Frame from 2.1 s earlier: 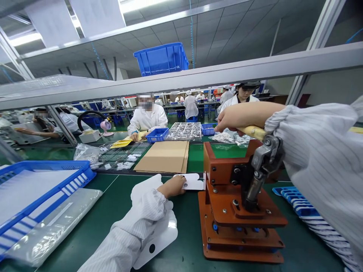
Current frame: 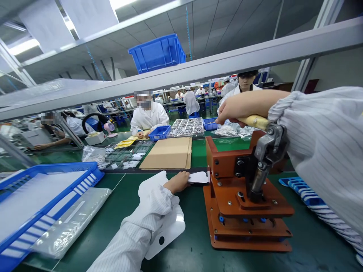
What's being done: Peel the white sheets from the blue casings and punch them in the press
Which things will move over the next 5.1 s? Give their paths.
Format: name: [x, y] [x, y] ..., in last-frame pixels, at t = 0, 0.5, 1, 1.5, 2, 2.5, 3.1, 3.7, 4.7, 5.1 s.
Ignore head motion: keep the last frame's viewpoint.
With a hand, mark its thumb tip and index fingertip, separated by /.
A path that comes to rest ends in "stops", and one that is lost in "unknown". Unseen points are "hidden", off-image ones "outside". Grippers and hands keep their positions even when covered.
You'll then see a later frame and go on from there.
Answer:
small stack of white oval panels: [198, 178] [192, 178] [194, 179] [194, 180] [194, 181] [197, 185] [201, 184] [195, 180] [180, 163] [178, 154]
left hand: [190, 184]/[189, 178] [187, 177]/[190, 170] [190, 182]/[190, 170] [191, 180]/[190, 171] [192, 182]/[191, 175] [197, 189]/[195, 182] [201, 190]/[197, 183] [193, 176]/[192, 172] [191, 183]/[192, 170] [188, 175]/[191, 166]
right hand: [216, 123]/[226, 123] [213, 122]/[222, 124] [215, 122]/[225, 125] [215, 123]/[225, 124] [216, 123]/[226, 122] [214, 123]/[225, 122] [214, 122]/[228, 123] [217, 122]/[226, 121] [207, 160]/[210, 160] [197, 170]/[202, 171]

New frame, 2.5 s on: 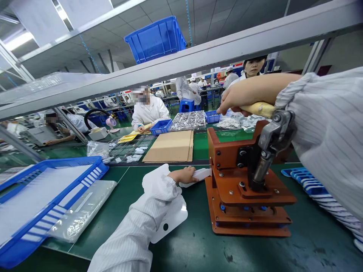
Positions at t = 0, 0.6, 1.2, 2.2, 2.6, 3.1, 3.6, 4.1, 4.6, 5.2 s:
small stack of white oval panels: [199, 175] [203, 173] [196, 170] [197, 169] [193, 164] [195, 167] [199, 166] stops
left hand: [199, 180]/[198, 174] [203, 182]/[199, 175] [195, 168]/[194, 164] [194, 175]/[194, 163] [190, 167]/[193, 159] [193, 163]/[198, 159] [196, 168]/[200, 159] [194, 165]/[199, 157] [198, 168]/[200, 159] [198, 172]/[200, 158]
right hand: [217, 113]/[228, 113] [217, 112]/[231, 113] [219, 112]/[229, 112] [209, 152]/[213, 153] [199, 162]/[204, 163] [202, 165]/[203, 167] [201, 168]/[206, 166] [203, 167]/[206, 164] [205, 176]/[201, 176] [202, 169]/[205, 164]

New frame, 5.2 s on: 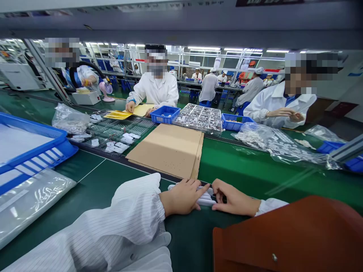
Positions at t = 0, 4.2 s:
small stack of white oval panels: [204, 196] [203, 221]

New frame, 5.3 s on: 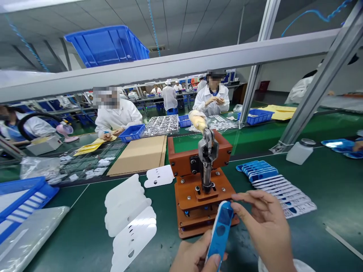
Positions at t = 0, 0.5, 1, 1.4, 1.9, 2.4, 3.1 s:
oval casing with blue film: [220, 234] [226, 241] [244, 228] [257, 243] [264, 242] [271, 248] [258, 246]
right hand: [235, 205]/[249, 197] [244, 214]/[250, 213] [263, 202]/[283, 208] [264, 209]/[281, 214] [276, 223]/[298, 237] [281, 223]/[279, 236] [272, 220]/[294, 236]

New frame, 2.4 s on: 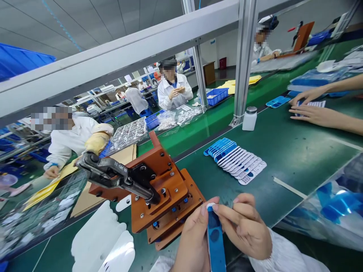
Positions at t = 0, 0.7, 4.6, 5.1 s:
oval casing with blue film: [216, 239] [208, 239] outside [188, 213]
left hand: [205, 202]/[217, 199] [206, 202]/[217, 200] outside [149, 257]/[140, 247]
right hand: [223, 208]/[220, 223] [220, 205]/[235, 215] outside/[178, 234] [200, 212]/[209, 195]

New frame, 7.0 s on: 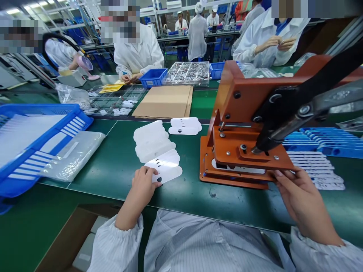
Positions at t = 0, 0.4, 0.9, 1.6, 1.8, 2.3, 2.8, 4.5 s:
thin white oval sheet with hole: [167, 175] [199, 200] [247, 203] [274, 191] [274, 191] [276, 191] [276, 188] [242, 168]
left hand: [156, 180]/[157, 176] [189, 200]/[191, 197] [233, 201]/[231, 189] [238, 188]/[228, 163] [237, 186]/[226, 162] [236, 188]/[223, 162] [236, 188]/[221, 163] [231, 198]/[223, 168]
right hand: [278, 170]/[285, 163] [251, 219]/[250, 202] [278, 216]/[297, 210] [300, 207]/[324, 207] [298, 206]/[322, 205] [302, 206]/[326, 206] [299, 203]/[324, 202] [266, 173]/[272, 177]

